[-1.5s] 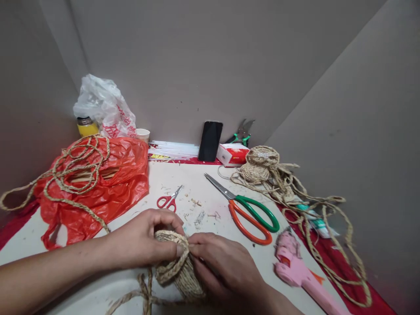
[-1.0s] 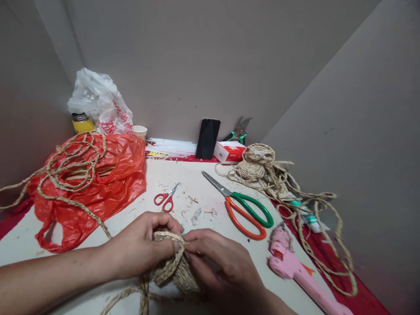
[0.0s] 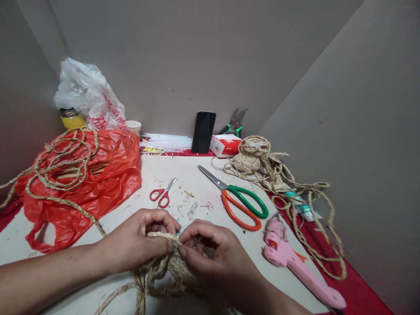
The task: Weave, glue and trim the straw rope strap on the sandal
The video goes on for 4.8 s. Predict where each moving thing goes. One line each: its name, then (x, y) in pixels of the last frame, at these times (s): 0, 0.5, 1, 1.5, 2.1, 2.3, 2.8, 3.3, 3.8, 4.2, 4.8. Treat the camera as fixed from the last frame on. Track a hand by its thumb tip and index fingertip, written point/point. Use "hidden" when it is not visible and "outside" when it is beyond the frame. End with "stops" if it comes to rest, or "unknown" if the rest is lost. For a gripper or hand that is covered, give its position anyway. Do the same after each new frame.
woven straw rope sandal: (172, 267) (177, 270) (176, 277) (175, 283) (177, 279) (179, 276) (184, 269) (183, 259) (184, 258) (181, 259) (180, 266)
left hand: (178, 245)/(174, 242) (176, 251)/(173, 244) (173, 258)/(174, 251) (175, 260)/(175, 250) (173, 245)/(177, 240) (169, 239)/(165, 239) (177, 287)/(175, 307) (148, 286)/(185, 308) (155, 269)/(170, 290) (151, 273)/(164, 282) (172, 243)/(172, 251)
right hand: (183, 248)/(180, 249) (183, 255)/(182, 249) (181, 258)/(181, 261) (179, 259)/(183, 259) (186, 256)/(182, 252) (186, 253)/(182, 248) (187, 245)/(187, 243) (187, 232)/(190, 236) (187, 229)/(192, 234) (187, 228)/(191, 233) (184, 236)/(188, 239)

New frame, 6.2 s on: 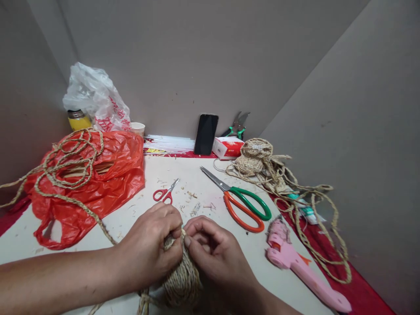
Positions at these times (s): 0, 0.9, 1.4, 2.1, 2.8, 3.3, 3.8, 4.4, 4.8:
woven straw rope sandal: (182, 271) (182, 265) (180, 260) (180, 263) (178, 267) (179, 266) (179, 264) (181, 266) (190, 270)
left hand: (175, 237)/(176, 244) (177, 239)/(175, 247) (174, 239)/(181, 234) (180, 243)/(187, 236) (181, 248)/(181, 243) (179, 246)/(182, 246) (171, 238)/(177, 242) (177, 241)/(179, 243) (175, 240)/(179, 245)
right hand: (183, 240)/(187, 242) (190, 239)/(185, 245) (190, 242)/(184, 245) (194, 245)/(189, 246) (192, 250)/(191, 252) (190, 247)/(189, 252) (190, 247)/(186, 251) (186, 250)/(182, 249) (187, 247)/(183, 244)

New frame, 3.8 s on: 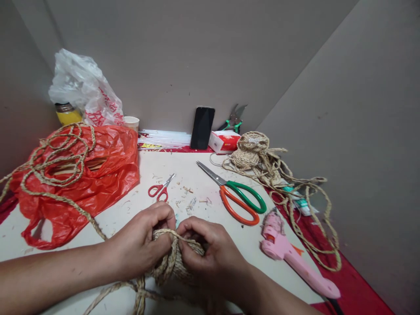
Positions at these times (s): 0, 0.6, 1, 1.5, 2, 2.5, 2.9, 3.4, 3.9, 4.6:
woven straw rope sandal: (173, 261) (175, 262) (184, 267) (184, 272) (184, 270) (184, 274) (181, 275) (175, 276) (183, 273) (185, 275)
left hand: (165, 235)/(171, 239) (171, 237)/(173, 240) (169, 237)/(173, 241) (171, 243)/(178, 247) (172, 239)/(177, 245) (170, 245)/(174, 249) (170, 247)/(176, 246) (171, 253)/(175, 247) (166, 249)/(174, 246) (167, 246)/(174, 245)
right hand: (185, 243)/(180, 247) (181, 246)/(177, 245) (181, 243)/(177, 240) (178, 246)/(185, 249) (183, 245)/(185, 245) (184, 253)/(180, 248) (182, 263)/(183, 256) (182, 253)/(184, 254) (181, 247)/(179, 250) (186, 253)/(188, 252)

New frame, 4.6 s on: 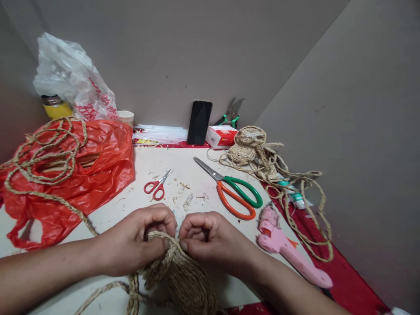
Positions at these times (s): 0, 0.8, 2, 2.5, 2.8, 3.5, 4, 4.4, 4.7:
woven straw rope sandal: (181, 273) (164, 258) (163, 237) (159, 240) (158, 242) (153, 235) (154, 247) (156, 238) (154, 240)
left hand: (163, 244)/(170, 243) (173, 224)/(169, 218) (171, 226)/(182, 209) (178, 228)/(182, 225) (178, 228)/(181, 222) (171, 222)/(177, 223) (174, 236)/(174, 228) (177, 227)/(176, 221) (170, 238)/(179, 215)
right hand: (182, 250)/(184, 249) (175, 245)/(164, 251) (181, 220)/(172, 235) (179, 219)/(178, 223) (179, 221)/(180, 221) (179, 218)/(180, 224) (176, 226)/(176, 228) (177, 219)/(182, 220) (187, 227)/(189, 214)

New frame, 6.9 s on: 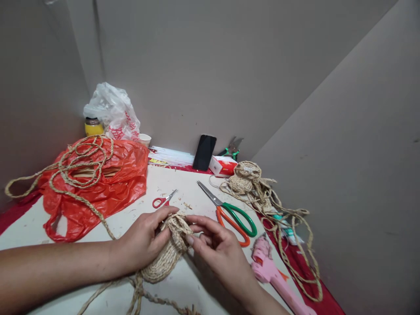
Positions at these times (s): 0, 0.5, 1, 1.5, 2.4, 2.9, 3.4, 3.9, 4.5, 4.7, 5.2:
woven straw rope sandal: (167, 249) (167, 249) (167, 256) (167, 255) (169, 246) (167, 251) (175, 253) (172, 265) (172, 275) stops
left hand: (167, 229)/(181, 214) (166, 228)/(180, 211) (173, 234)/(183, 223) (174, 230)/(183, 228) (166, 230)/(178, 214) (167, 229)/(176, 211) (172, 252)/(186, 219) (167, 250)/(171, 249) (172, 251)/(170, 253) (172, 253)/(169, 257) (172, 253)/(169, 258)
right hand: (188, 236)/(185, 221) (187, 241)/(182, 223) (184, 242)/(178, 226) (186, 243)/(182, 228) (199, 225)/(200, 229) (184, 241)/(188, 242) (190, 239)/(189, 237) (186, 253)/(182, 254) (184, 255)/(182, 256) (184, 257)/(185, 259) (184, 259)/(184, 267)

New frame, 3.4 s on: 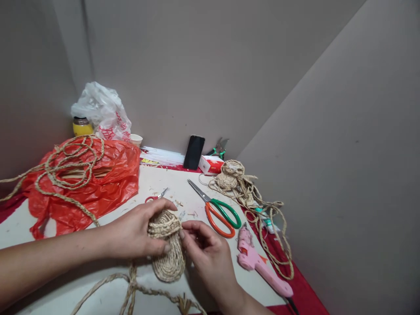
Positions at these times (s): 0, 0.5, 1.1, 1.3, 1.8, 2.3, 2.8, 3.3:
woven straw rope sandal: (167, 246) (164, 257) (165, 266) (165, 267) (165, 267) (166, 259) (177, 253) (170, 253)
left hand: (164, 245)/(177, 214) (159, 244)/(163, 242) (164, 245)/(162, 246) (164, 247)/(162, 250) (164, 246)/(161, 251) (169, 245)/(170, 239) (163, 224)/(179, 224) (177, 236)/(174, 234)
right hand: (181, 232)/(180, 230) (177, 246)/(174, 247) (176, 247)/(174, 248) (175, 250)/(176, 251) (176, 251)/(176, 259) (176, 255)/(168, 248) (187, 237)/(184, 228) (185, 242)/(176, 239)

